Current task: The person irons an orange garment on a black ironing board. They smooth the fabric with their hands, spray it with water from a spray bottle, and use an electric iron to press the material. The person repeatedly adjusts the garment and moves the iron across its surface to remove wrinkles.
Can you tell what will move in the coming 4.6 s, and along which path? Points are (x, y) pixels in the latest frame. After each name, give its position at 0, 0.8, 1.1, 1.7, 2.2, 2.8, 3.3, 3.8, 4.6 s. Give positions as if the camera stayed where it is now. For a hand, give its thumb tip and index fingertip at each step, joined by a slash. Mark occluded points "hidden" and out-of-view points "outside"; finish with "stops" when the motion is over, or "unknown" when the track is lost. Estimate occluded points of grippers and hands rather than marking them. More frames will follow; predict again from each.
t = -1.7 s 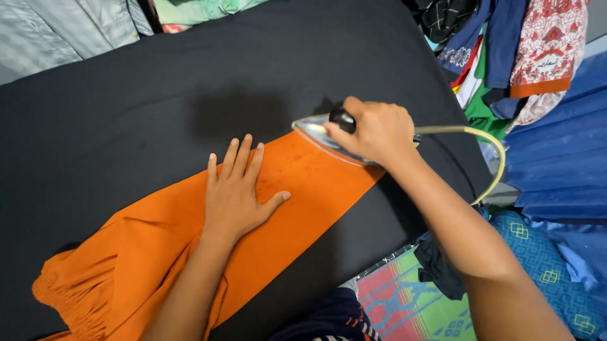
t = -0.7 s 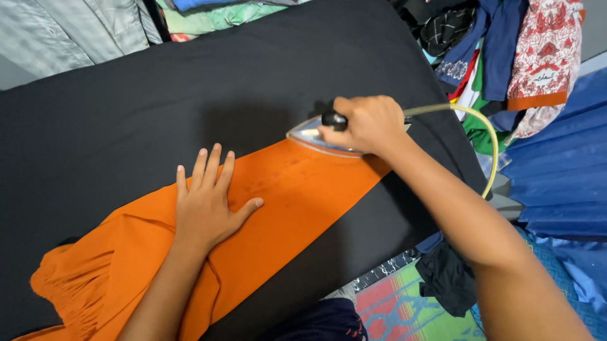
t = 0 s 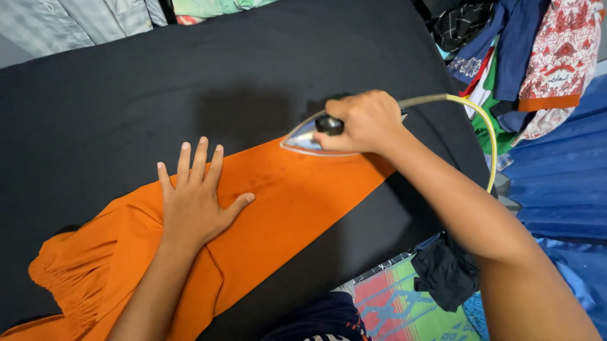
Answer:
electric iron: (339, 130) (314, 140) (309, 135) (303, 139) (321, 146) (331, 135) (321, 144) (290, 158) (251, 173)
left hand: (254, 195)/(220, 148) (250, 197)/(216, 151) (249, 196)/(213, 150) (250, 195)/(212, 150) (249, 195)/(210, 149) (249, 197)/(207, 150) (248, 198)/(208, 150) (234, 190)/(191, 151) (120, 231)/(77, 212)
right hand: (316, 141)/(339, 125) (287, 155)/(311, 135) (283, 149)/(306, 131) (275, 146)/(302, 130) (300, 160)/(319, 139) (308, 145)/(333, 130) (298, 156)/(321, 138) (263, 180)/(285, 157) (220, 193)/(243, 168)

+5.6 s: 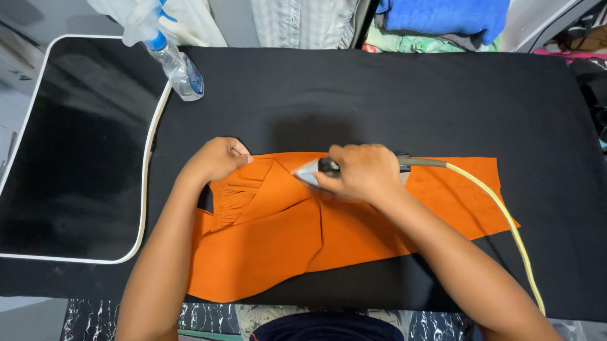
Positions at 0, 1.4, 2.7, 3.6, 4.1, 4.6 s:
electric iron: (349, 172) (341, 162) (303, 160) (345, 160) (393, 162) (426, 164)
orange trousers: (321, 210) (337, 215) (331, 212) (330, 214) (327, 213) (317, 207)
left hand: (252, 163)/(248, 160) (260, 161)/(255, 158) (226, 165)/(221, 171) (244, 166)/(237, 168) (244, 166)/(233, 169) (363, 194)/(355, 151)
right hand: (313, 178)/(341, 166) (302, 171)/(320, 158) (270, 170)/(290, 154) (316, 159)/(334, 148) (367, 159)/(389, 153) (399, 164)/(421, 154)

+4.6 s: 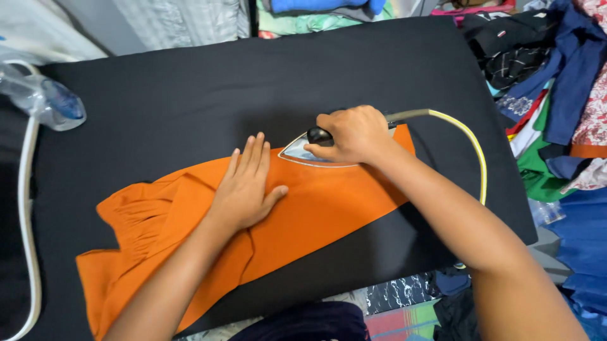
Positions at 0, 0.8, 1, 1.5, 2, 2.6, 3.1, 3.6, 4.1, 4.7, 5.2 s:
electric iron: (335, 144) (386, 134) (385, 132) (382, 130) (376, 186) (372, 197) (370, 204) (380, 185) (378, 192) (368, 208) (364, 206)
left hand: (285, 189)/(266, 147) (282, 197)/(262, 151) (281, 198)/(263, 152) (283, 197)/(259, 153) (304, 262)/(294, 215) (302, 268)/(277, 221) (303, 272)/(277, 225) (303, 269)/(278, 223) (303, 299)/(287, 248) (285, 319)/(270, 273) (226, 297)/(207, 278)
right hand: (310, 150)/(329, 135) (364, 145)/(387, 131) (363, 141)/(385, 125) (362, 133)/(386, 119) (359, 205)/(381, 192) (353, 209)/(383, 210) (349, 215)/(375, 218) (359, 176)/(383, 185) (359, 187)/(383, 197) (351, 210)/(373, 215) (348, 197)/(373, 206)

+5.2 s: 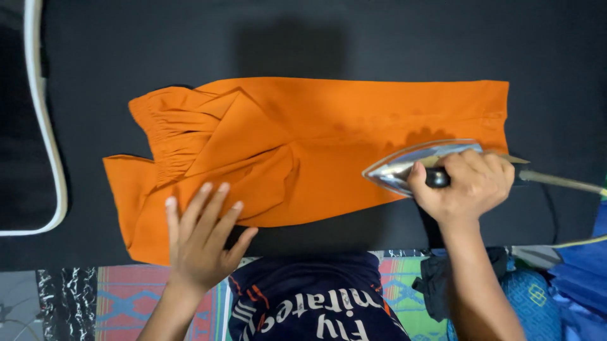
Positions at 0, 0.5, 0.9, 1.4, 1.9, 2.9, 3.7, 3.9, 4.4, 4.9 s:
electric iron: (434, 172) (425, 166) (426, 164) (417, 164) (417, 155) (381, 153) (355, 194) (373, 191) (401, 178) (408, 172)
orange trousers: (294, 156) (289, 153) (302, 144) (298, 152) (305, 152) (303, 152) (320, 153) (319, 153) (324, 151) (324, 151)
left hand: (257, 229)/(241, 206) (125, 191)/(142, 179) (181, 140)/(142, 43) (222, 220)/(230, 218) (225, 233)/(231, 227) (234, 223)/(225, 219) (255, 236)/(251, 246) (257, 237)/(252, 246) (265, 244)/(262, 240) (336, 242)/(321, 206)
right hand: (419, 158)/(443, 175) (409, 154)/(429, 165) (411, 152)/(430, 165) (394, 149)/(416, 166) (393, 133)/(417, 152) (347, 134)/(376, 151) (301, 219)/(339, 226) (324, 210)/(355, 211) (365, 178)/(383, 185) (360, 176)/(394, 184)

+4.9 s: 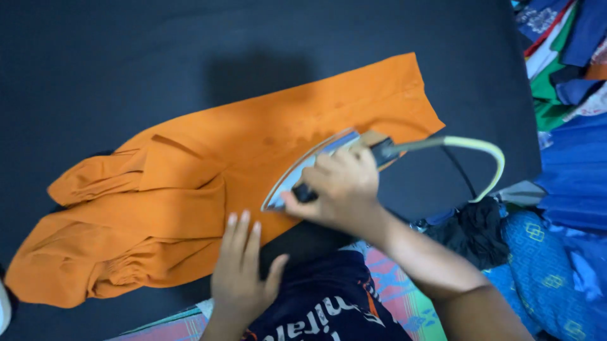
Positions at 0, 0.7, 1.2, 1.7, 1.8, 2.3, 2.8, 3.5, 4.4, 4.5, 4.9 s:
electric iron: (324, 173) (373, 155) (380, 153) (380, 162) (379, 158) (409, 117) (417, 114) (410, 117) (412, 121) stops
left hand: (286, 257)/(258, 227) (313, 227)/(281, 179) (302, 217)/(280, 177) (301, 218)/(277, 176) (299, 217)/(277, 176) (345, 162)/(317, 108) (345, 165)/(316, 107) (361, 196)/(343, 139) (345, 210)/(340, 166) (343, 207)/(339, 165) (340, 204)/(337, 164)
right hand: (280, 189)/(316, 188) (344, 155)/(374, 163) (356, 151)/(381, 160) (352, 174)/(384, 177) (348, 166)/(380, 165) (383, 92)/(416, 90) (405, 83)/(432, 83) (397, 91)/(417, 90) (418, 129)/(430, 95) stops

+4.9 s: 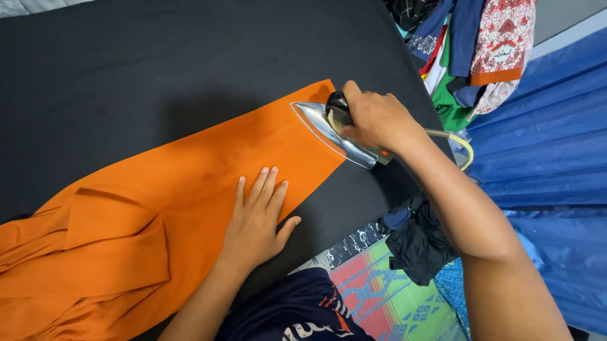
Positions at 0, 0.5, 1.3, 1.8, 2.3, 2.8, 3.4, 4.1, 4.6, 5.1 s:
electric iron: (341, 130) (332, 145) (343, 108) (359, 118) (420, 60) (426, 80) (409, 83) (418, 45) (391, 33) (379, 37)
left hand: (298, 218)/(286, 182) (261, 201)/(224, 156) (240, 196)/(195, 153) (243, 195)/(196, 154) (239, 197)/(194, 156) (187, 255)/(181, 244) outside/(110, 323) (147, 325)/(112, 298) (135, 328)/(122, 290) (127, 337)/(107, 305)
right hand: (344, 134)/(352, 106) (318, 126)/(334, 124) (331, 74)/(354, 87) (346, 86)/(367, 96) (459, 36)/(448, 54) (466, 94)/(448, 89) (447, 98)/(461, 85) (437, 67)/(449, 54) (398, 58)/(412, 46) (363, 150)/(355, 134)

